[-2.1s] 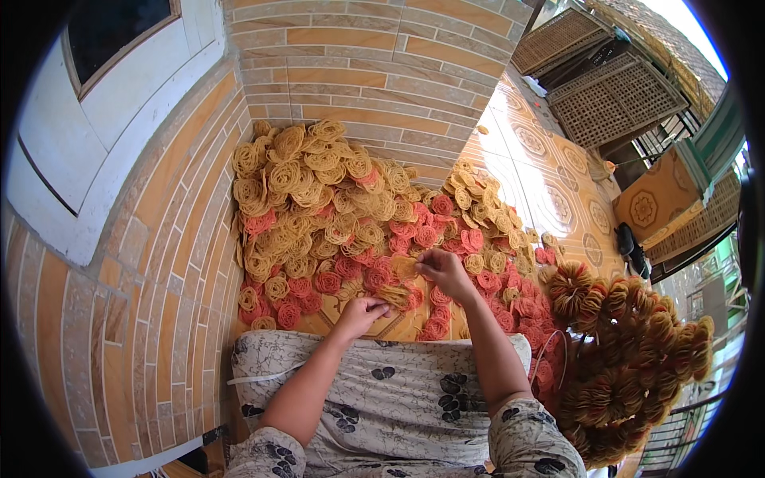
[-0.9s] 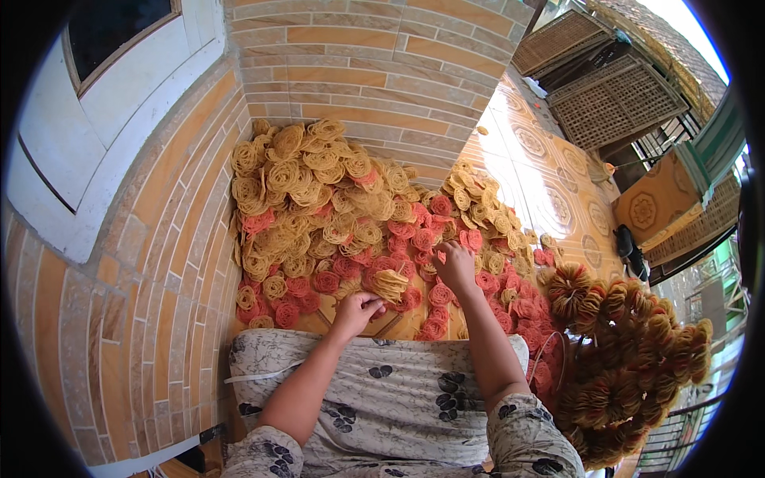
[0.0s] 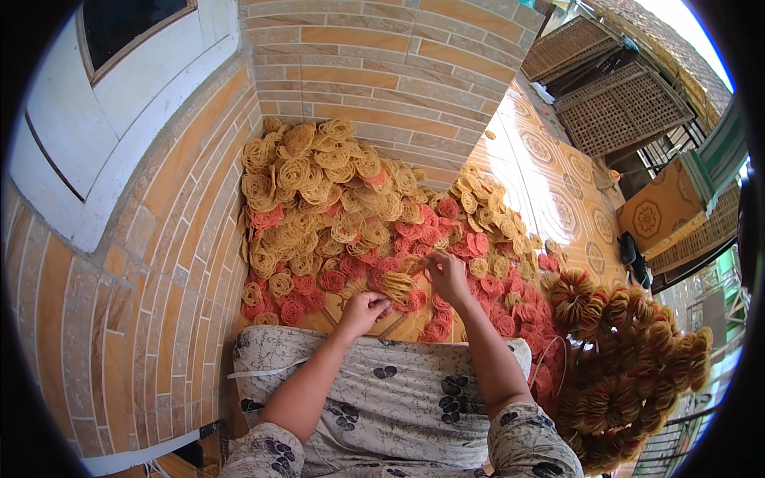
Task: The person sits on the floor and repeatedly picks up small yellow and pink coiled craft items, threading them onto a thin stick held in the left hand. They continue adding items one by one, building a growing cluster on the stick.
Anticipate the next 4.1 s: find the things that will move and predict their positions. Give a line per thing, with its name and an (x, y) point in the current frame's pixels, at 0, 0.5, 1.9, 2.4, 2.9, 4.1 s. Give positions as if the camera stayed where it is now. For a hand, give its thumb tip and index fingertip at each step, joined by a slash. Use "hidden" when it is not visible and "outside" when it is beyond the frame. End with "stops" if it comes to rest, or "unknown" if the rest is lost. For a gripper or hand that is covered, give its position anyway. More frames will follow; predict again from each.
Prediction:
thin threading stick with strung coils: (397, 286) (396, 293) (376, 268) (376, 281) (361, 263) (381, 278)
yellow coiled disc: (414, 265) (402, 285) hidden hidden hidden hidden
pink coiled disc: hidden hidden hidden hidden (412, 274) (377, 290)
left hand: (388, 302)/(390, 303) (385, 305)/(384, 300) (360, 283)/(370, 285) (347, 273)/(356, 285) (363, 280)/(367, 282) (373, 291)/(374, 290)
right hand: (427, 262)/(426, 262) (406, 275)/(408, 271) (515, 252)/(520, 250) (404, 283)/(403, 276) (411, 287)/(413, 277) (398, 304)/(407, 297)

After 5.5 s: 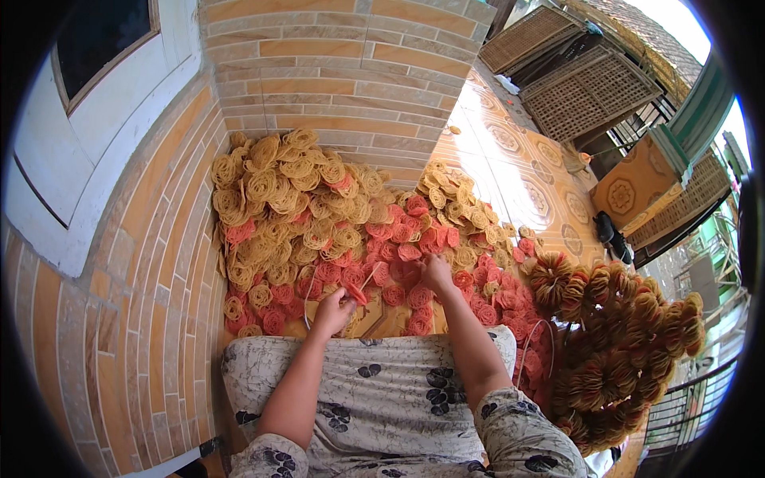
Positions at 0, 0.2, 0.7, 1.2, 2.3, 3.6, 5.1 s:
thin threading stick with strung coils: (360, 289) (369, 294) (366, 292) (371, 293) (368, 289) (370, 293) (376, 294)
yellow coiled disc: hidden (399, 258) (389, 257) (372, 293) (366, 290) hidden hidden
yellow coiled disc: hidden hidden hidden hidden (383, 262) (371, 290) hidden
right hand: (416, 264)/(429, 252) (403, 247)/(394, 252) (398, 246)/(379, 252) (402, 282)/(409, 276) (391, 262)/(392, 261) (390, 274)/(394, 269) (407, 279)/(416, 269)

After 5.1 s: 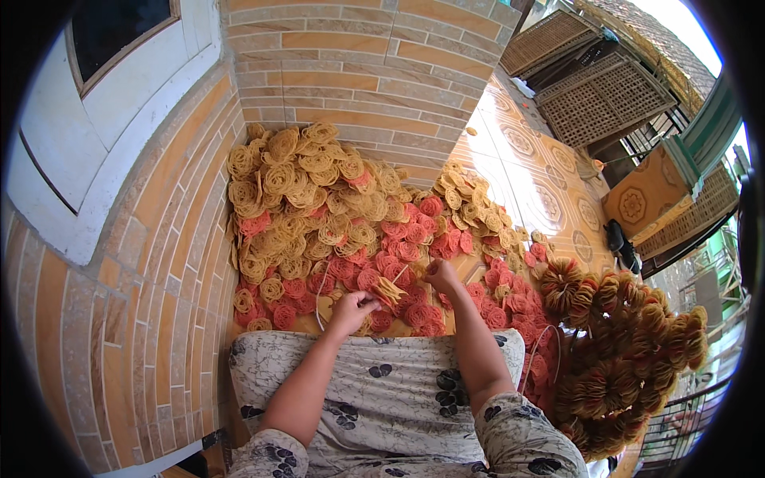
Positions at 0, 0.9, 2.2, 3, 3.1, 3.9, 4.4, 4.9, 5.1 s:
yellow coiled disc: hidden hidden hidden (398, 254) (387, 271) hidden hidden hidden hidden
yellow coiled disc: hidden hidden hidden hidden hidden (418, 254) (401, 258) (385, 281) hidden
left hand: (377, 303)/(378, 302) (372, 297)/(371, 297) (372, 295)/(373, 295) (375, 297)/(373, 298) (374, 297)/(373, 296) (377, 298)/(375, 297) (376, 298)/(376, 297) (367, 298)/(363, 286) (377, 292)/(378, 273)
right hand: (420, 278)/(429, 269) (423, 257)/(422, 245) (405, 247)/(402, 246) (407, 255)/(410, 253) (400, 271)/(400, 269) (424, 243)/(427, 252) (411, 248)/(414, 256) (397, 273)/(409, 271) (394, 282)/(411, 279)

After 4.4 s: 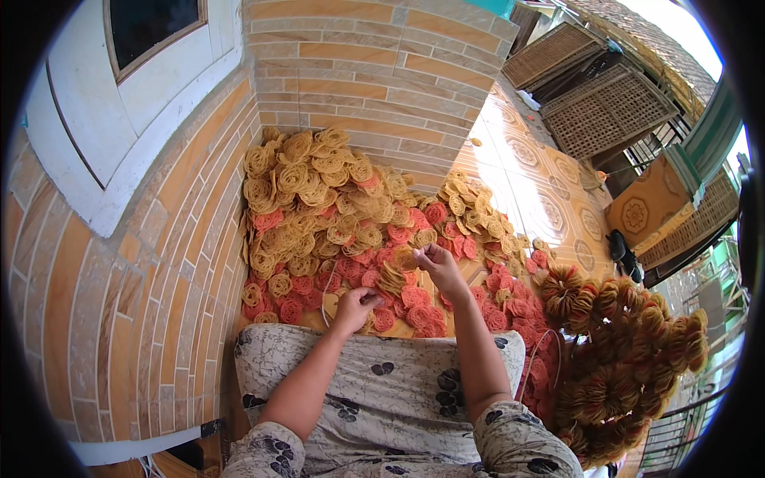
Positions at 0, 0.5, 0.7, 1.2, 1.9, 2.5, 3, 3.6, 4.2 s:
thin threading stick with strung coils: (391, 280) (387, 283) (389, 290) (403, 283) (398, 286) (398, 279) (335, 253) (319, 251) (333, 249)
yellow coiled disc: (405, 258) (390, 279) hidden hidden hidden hidden hidden hidden hidden
left hand: (380, 297)/(381, 297) (372, 297)/(369, 285) (381, 288)/(383, 271) (394, 298)/(394, 294) (406, 306)/(388, 266) (396, 299)/(386, 273) (332, 269)/(343, 278) (318, 268)/(330, 277) (329, 267)/(339, 274)
right hand: (415, 249)/(418, 257) (402, 271)/(413, 269) (399, 278)/(415, 275) (406, 280)/(426, 281) (421, 260)/(440, 268) (412, 268)/(431, 276) (383, 253)/(413, 242) (373, 311)/(366, 287) (424, 342)/(414, 324)

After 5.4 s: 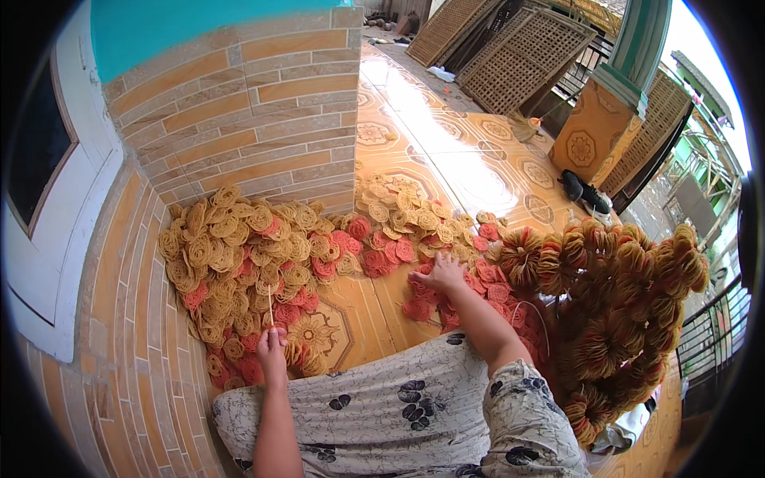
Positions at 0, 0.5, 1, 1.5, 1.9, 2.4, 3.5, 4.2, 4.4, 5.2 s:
thin threading stick with strung coils: (271, 311) (284, 309) (287, 308) (279, 311) (284, 306) (282, 307) (293, 304) (298, 306) (291, 302) (301, 304)
left hand: (272, 327)/(283, 333) (281, 326)/(290, 332) (284, 326)/(293, 331) (278, 330)/(287, 336) (283, 324)/(291, 330) (280, 325)/(289, 331) (292, 318)/(300, 322) (292, 319)/(299, 326) (286, 319)/(294, 325) (295, 318)/(302, 325)
right hand: (415, 276)/(440, 254) (410, 326)/(399, 296) (512, 356)/(503, 336) (474, 281)/(481, 263) (491, 316)/(492, 304) (477, 311)/(471, 291) (474, 330)/(479, 323) (476, 322)/(483, 318) (467, 281)/(473, 278) (441, 310)/(445, 289)

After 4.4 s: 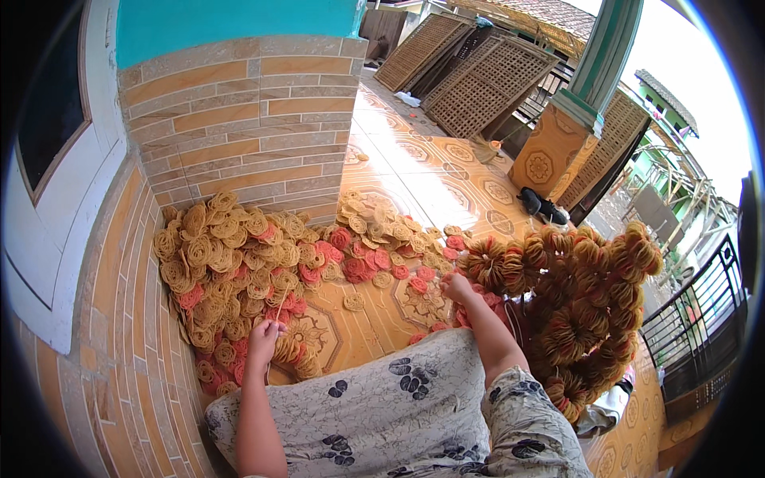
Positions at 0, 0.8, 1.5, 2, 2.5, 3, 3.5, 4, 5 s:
thin threading stick with strung coils: (281, 306) (289, 309) (288, 310) (300, 312) (329, 324) (333, 320) (330, 319) (332, 324) (324, 328)
handful of yellow coiled discs: hidden hidden hidden (358, 260) (364, 296) (353, 309) (353, 309) (359, 304) (325, 327)
left hand: (277, 323)/(284, 329) (285, 322)/(291, 329) (282, 326)/(290, 333) (293, 330)/(297, 329) (321, 346)/(321, 343) (325, 340)/(325, 338) (323, 338)/(325, 338) (328, 341)/(327, 339) (321, 338)/(324, 328)
right hand: (439, 286)/(444, 283) (418, 312)/(419, 294) (410, 229)/(420, 232) (355, 268)/(368, 250) (368, 283)/(360, 278) (361, 278)/(337, 285) (357, 277)/(338, 285) (367, 268)/(339, 278) (333, 302)/(328, 313)

